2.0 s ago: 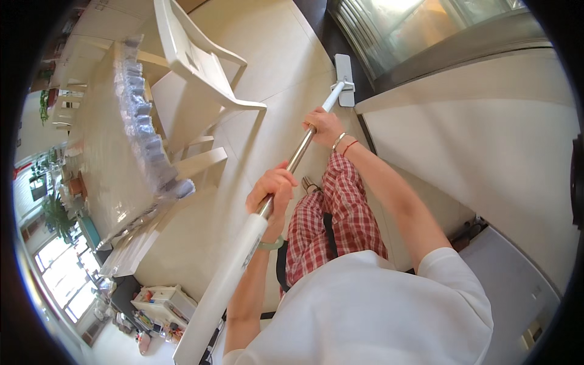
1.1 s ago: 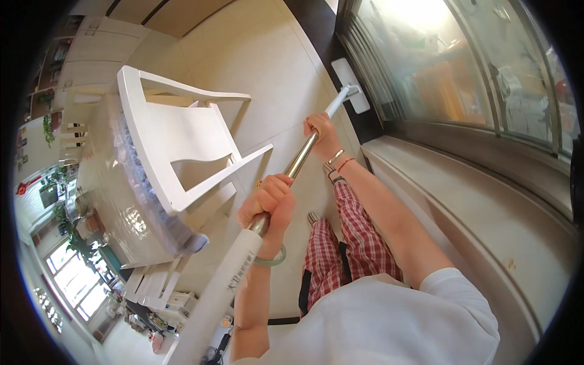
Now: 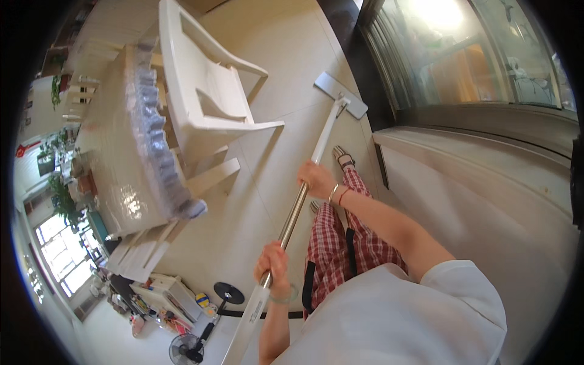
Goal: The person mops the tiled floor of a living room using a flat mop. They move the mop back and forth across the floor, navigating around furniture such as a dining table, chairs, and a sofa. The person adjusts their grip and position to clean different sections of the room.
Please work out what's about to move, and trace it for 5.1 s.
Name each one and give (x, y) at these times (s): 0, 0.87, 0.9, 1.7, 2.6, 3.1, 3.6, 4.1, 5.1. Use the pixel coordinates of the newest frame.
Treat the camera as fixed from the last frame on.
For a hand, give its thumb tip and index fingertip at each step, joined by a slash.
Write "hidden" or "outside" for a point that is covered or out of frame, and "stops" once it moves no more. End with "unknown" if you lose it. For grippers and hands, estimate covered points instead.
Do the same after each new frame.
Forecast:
white flat mop with metal pole: (300, 199) (283, 93) (284, 82) (279, 265) (289, 83) (285, 202) (276, 307) (278, 271) (264, 287)
left hand: (275, 254)/(277, 268) (260, 116)/(262, 131) (262, 105)/(264, 120) (253, 314)/(261, 321) (284, 103)/(280, 116) (270, 254)/(276, 262) (258, 346)/(264, 350) (257, 319)/(262, 323) (249, 324)/(249, 332)
right hand: (302, 184)/(302, 182) (291, 84)/(289, 81) (291, 75)/(290, 73) (288, 243)/(289, 242) (292, 73)/(292, 72) (290, 181)/(290, 182) (283, 286)/(284, 285) (287, 244)/(290, 245) (268, 259)/(272, 260)

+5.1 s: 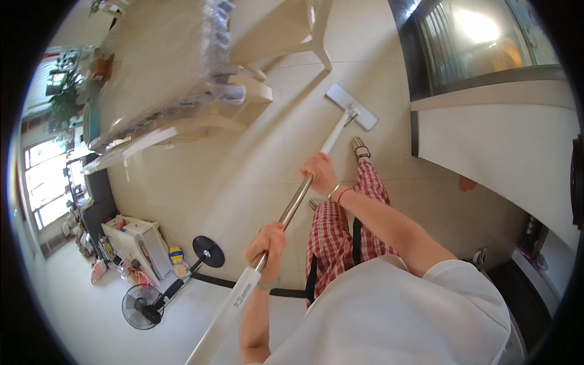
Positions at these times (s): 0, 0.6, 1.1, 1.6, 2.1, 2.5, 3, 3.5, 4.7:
white flat mop with metal pole: (300, 193) (263, 221) (252, 161) (265, 84) (253, 102) (257, 122) (257, 217) (256, 248) (176, 247)
left hand: (275, 236)/(269, 252) (247, 272)/(237, 282) (217, 207)/(207, 222) (248, 112)/(234, 124) (226, 137)/(219, 153) (233, 161)/(235, 172) (229, 261)/(233, 269) (226, 307)/(231, 306) (150, 279)/(154, 287)
right hand: (302, 172)/(307, 175) (272, 198)/(273, 200) (258, 148)/(260, 150) (268, 79)/(271, 79) (261, 94)/(261, 92) (265, 114)/(265, 113) (269, 200)/(270, 199) (269, 228)/(270, 229) (190, 237)/(192, 235)

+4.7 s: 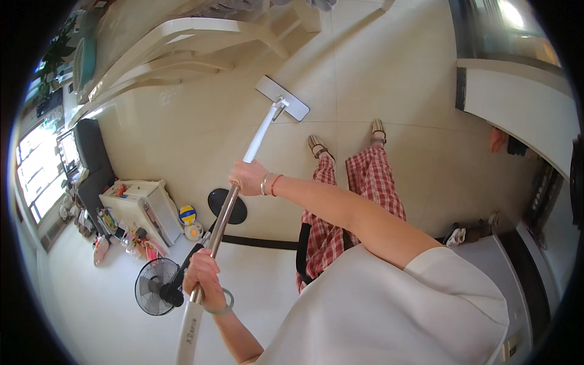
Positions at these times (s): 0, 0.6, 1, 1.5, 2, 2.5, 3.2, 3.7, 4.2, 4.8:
white flat mop with metal pole: (229, 203) (380, 129) (330, 135) (233, 197) (393, 132) (335, 164) (288, 201) (418, 195) (265, 200) (354, 209)
left hand: (204, 268)/(209, 280) (382, 179)/(372, 191) (301, 184)/(300, 190) (193, 267)/(203, 274) (388, 167)/(378, 177) (307, 213)/(298, 218) (267, 275)/(260, 279) (417, 229)/(412, 231) (231, 264)/(225, 272) (339, 262)/(329, 263)
right hand: (238, 188)/(240, 186) (373, 113)/(376, 112) (334, 120)/(336, 119) (246, 184)/(247, 181) (392, 119)/(394, 119) (339, 152)/(341, 151) (292, 180)/(295, 180) (416, 173)/(419, 176) (269, 178)/(269, 175) (351, 188)/(354, 189)

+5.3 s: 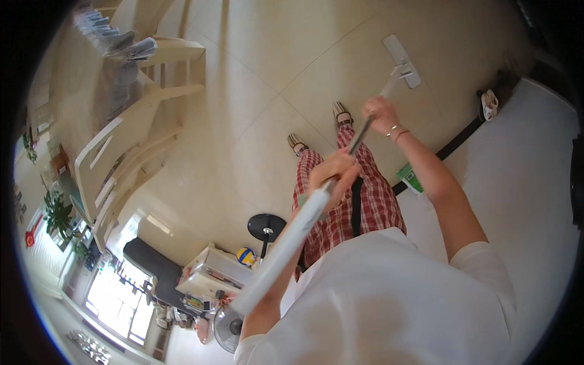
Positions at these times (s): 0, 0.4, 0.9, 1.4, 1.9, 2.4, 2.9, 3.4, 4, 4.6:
white flat mop with metal pole: (361, 133) (229, 210) (260, 207) (413, 162) (275, 202) (216, 229) (369, 198) (341, 222) (208, 236) (303, 269)
left hand: (353, 170)/(350, 175) (197, 273)/(202, 280) (225, 275)/(230, 284) (414, 193)/(405, 198) (241, 245)/(241, 253) (192, 291)/(195, 295) (359, 234)/(352, 240) (326, 254)/(317, 260) (189, 294)/(184, 296) (296, 317)/(285, 312)
right hand: (366, 113)/(369, 114) (240, 194)/(239, 189) (269, 187)/(271, 183) (410, 142)/(414, 145) (285, 180)/(284, 179) (218, 209)/(223, 206) (371, 174)/(371, 175) (350, 197)/(350, 198) (208, 204)/(211, 205) (301, 236)/(301, 237)

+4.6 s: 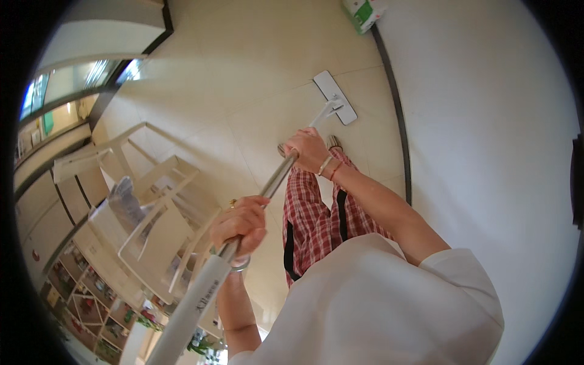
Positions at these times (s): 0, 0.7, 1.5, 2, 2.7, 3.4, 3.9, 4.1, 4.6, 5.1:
white flat mop with metal pole: (283, 171) (343, 110) (220, 245) (270, 199) (351, 193) (366, 222) (380, 230) (386, 221) (340, 195) (223, 230)
left hand: (263, 230)/(251, 236) (335, 132)/(327, 152) (202, 293)/(207, 300) (238, 245)/(243, 256) (333, 225)/(325, 241) (359, 236)/(352, 247) (382, 242)/(377, 247) (392, 232)/(387, 235) (328, 216)/(315, 226) (192, 277)/(190, 286)
right hand: (286, 153)/(290, 154) (341, 101)/(340, 100) (225, 227)/(225, 225) (278, 178)/(279, 177) (349, 176)/(350, 178) (362, 211)/(366, 212) (377, 220)/(378, 222) (382, 212)/(383, 214) (341, 182)/(341, 180) (227, 210)/(232, 211)

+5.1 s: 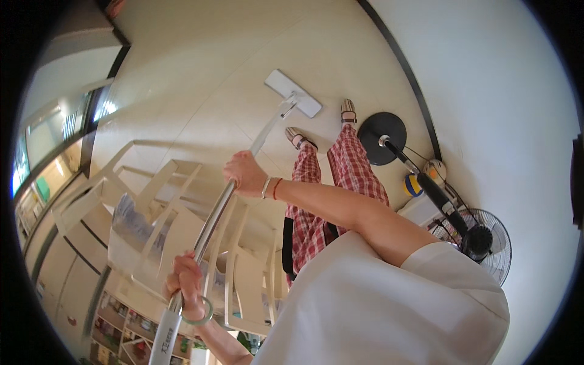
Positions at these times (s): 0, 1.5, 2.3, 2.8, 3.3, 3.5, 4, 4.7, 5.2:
white flat mop with metal pole: (222, 203) (230, 232) (288, 292) (210, 213) (227, 252) (240, 257) (310, 293) (223, 228) (297, 296)
left hand: (184, 275)/(188, 289) (227, 289)/(238, 294) (287, 338)/(297, 338) (214, 262)/(216, 266) (236, 294)/(242, 302) (252, 298)/(257, 306) (313, 339)/(323, 338) (231, 268)/(233, 271) (303, 336)/(307, 340)
right hand: (227, 184)/(232, 182) (239, 202)/(239, 202) (298, 263)/(296, 263) (214, 180)/(213, 178) (229, 223)/(227, 221) (242, 227)/(240, 227) (315, 267)/(314, 266) (220, 194)/(219, 196) (303, 274)/(303, 270)

